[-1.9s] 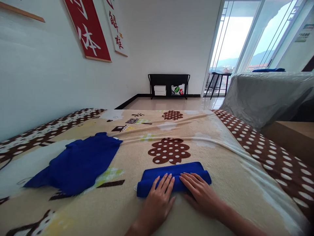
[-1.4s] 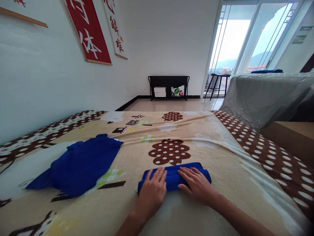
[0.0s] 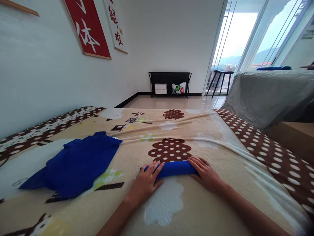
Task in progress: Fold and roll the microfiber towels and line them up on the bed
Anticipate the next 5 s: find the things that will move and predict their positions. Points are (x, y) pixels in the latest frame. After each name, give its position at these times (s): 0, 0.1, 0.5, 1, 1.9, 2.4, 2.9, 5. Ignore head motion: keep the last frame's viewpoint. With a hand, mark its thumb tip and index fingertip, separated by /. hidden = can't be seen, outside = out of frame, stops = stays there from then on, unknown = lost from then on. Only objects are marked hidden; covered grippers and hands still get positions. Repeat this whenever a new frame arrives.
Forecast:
blue microfiber towel: (173, 168) (173, 167) (174, 167) (208, 197) (206, 190) (198, 171) (194, 179) (236, 138)
left hand: (162, 180)/(164, 163) (162, 178)/(163, 162) (156, 174)/(156, 164) (176, 234)/(177, 196) (193, 224)/(192, 199) (189, 208)/(186, 186) (189, 207)/(189, 191) (149, 183)/(152, 173)
right hand: (192, 174)/(187, 160) (191, 173)/(187, 159) (195, 170)/(191, 161) (236, 170)/(220, 161) (238, 193)/(206, 157) (210, 153)/(198, 138) (202, 168)/(190, 153) unknown

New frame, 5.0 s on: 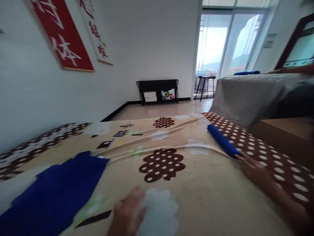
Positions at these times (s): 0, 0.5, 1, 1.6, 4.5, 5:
blue microfiber towel: (59, 195) (53, 193) (60, 208) (138, 231) hidden (172, 211)
left hand: (141, 207)/(144, 195) (71, 204)/(73, 201) (99, 192)/(101, 193) (177, 224)/(179, 207) unknown

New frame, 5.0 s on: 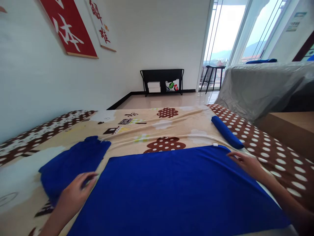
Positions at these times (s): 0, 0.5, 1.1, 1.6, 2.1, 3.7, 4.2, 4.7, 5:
blue microfiber towel: (173, 190) (171, 183) (169, 181) (168, 175) (167, 177) (166, 181) stops
left hand: (98, 176)/(98, 173) (113, 159)/(110, 160) (111, 156)/(109, 156) (110, 150)/(109, 150) (113, 150)/(114, 148) unknown
right hand: (232, 157)/(230, 156) (220, 147)/(218, 145) (222, 144)/(224, 144) (219, 140)/(220, 141) (221, 144)/(216, 137) (260, 206)/(253, 186) (179, 201)/(171, 184) (217, 201)/(215, 181) (181, 193)/(174, 177)

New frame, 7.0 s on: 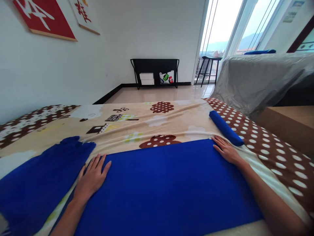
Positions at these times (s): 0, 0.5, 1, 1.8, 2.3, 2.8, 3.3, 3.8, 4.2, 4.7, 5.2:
left hand: (108, 166)/(105, 156) (97, 198)/(98, 180) unknown
right hand: (215, 147)/(213, 138) (228, 168)/(225, 154) (240, 210)/(232, 190) (239, 210)/(230, 188) (188, 204)/(179, 186) (224, 189)/(215, 170) (232, 166)/(224, 153) (185, 157)/(179, 148) (215, 146)/(211, 138) (187, 225)/(179, 214) outside

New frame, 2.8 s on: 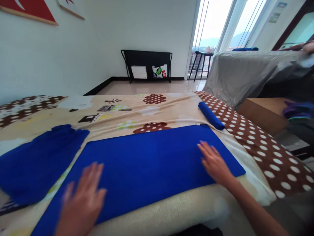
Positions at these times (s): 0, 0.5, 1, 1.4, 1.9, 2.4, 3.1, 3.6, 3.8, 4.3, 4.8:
blue microfiber towel: (150, 166) (150, 166) (150, 166) (150, 166) (150, 166) (157, 163) (173, 138) (150, 125) (150, 127) (154, 115) (161, 163)
right hand: (204, 159)/(198, 146) (212, 143)/(207, 135) (174, 139)/(169, 132) (200, 130)/(197, 124) (173, 184)/(167, 178) (168, 192)/(163, 194) (257, 100)/(249, 90) (243, 42)/(225, 48) (201, 66)/(199, 67) (210, 110)/(207, 103) (204, 180)/(201, 172)

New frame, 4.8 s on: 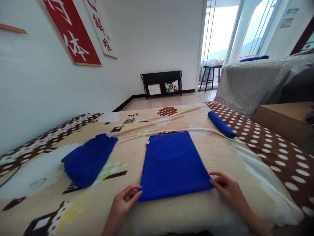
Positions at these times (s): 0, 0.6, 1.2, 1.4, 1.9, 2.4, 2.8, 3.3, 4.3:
left hand: (141, 193)/(141, 191) (135, 211)/(136, 206) (147, 201)/(153, 188) (168, 181)/(170, 165) (151, 141)/(152, 139) (150, 139)/(149, 139) (149, 137)/(150, 137) (156, 145)/(154, 138) (167, 152)/(168, 144)
right hand: (211, 181)/(209, 175) (220, 196)/(217, 186) (203, 180)/(199, 172) (178, 181)/(172, 166) (185, 135)/(184, 134) (185, 133)/(187, 133) (186, 131)/(185, 132) (181, 140)/(182, 134) (172, 152)/(171, 144)

